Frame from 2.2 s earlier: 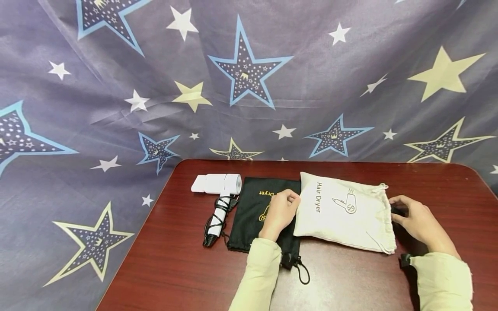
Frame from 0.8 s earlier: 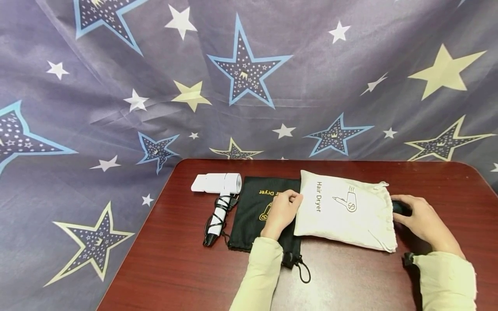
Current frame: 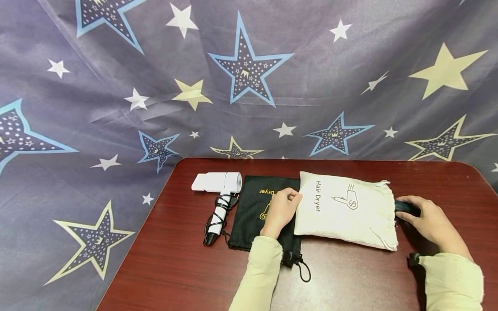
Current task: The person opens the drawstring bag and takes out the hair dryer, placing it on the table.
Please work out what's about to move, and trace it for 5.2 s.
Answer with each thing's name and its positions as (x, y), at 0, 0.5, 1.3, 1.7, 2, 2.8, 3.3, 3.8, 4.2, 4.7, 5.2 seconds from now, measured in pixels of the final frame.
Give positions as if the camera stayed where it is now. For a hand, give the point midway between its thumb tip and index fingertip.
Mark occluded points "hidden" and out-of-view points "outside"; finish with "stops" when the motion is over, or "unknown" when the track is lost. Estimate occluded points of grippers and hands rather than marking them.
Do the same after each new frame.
right hand: (387, 205) (385, 203) (389, 203) (387, 203) (391, 204) (385, 202) (389, 203) (395, 203) (392, 203) (401, 205) (406, 206)

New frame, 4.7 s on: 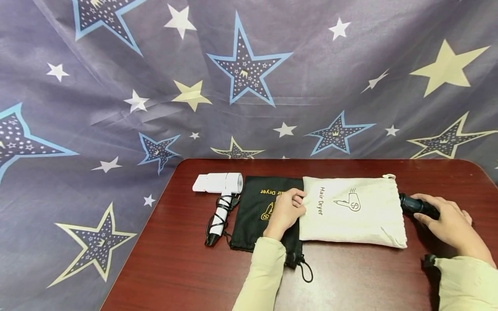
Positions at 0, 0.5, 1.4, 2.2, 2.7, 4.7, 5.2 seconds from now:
left hand: (297, 201) (296, 201) (299, 200) (300, 197) (329, 216) (324, 231) (325, 232)
right hand: (403, 204) (408, 205) (402, 198) (413, 198) (412, 200) unknown

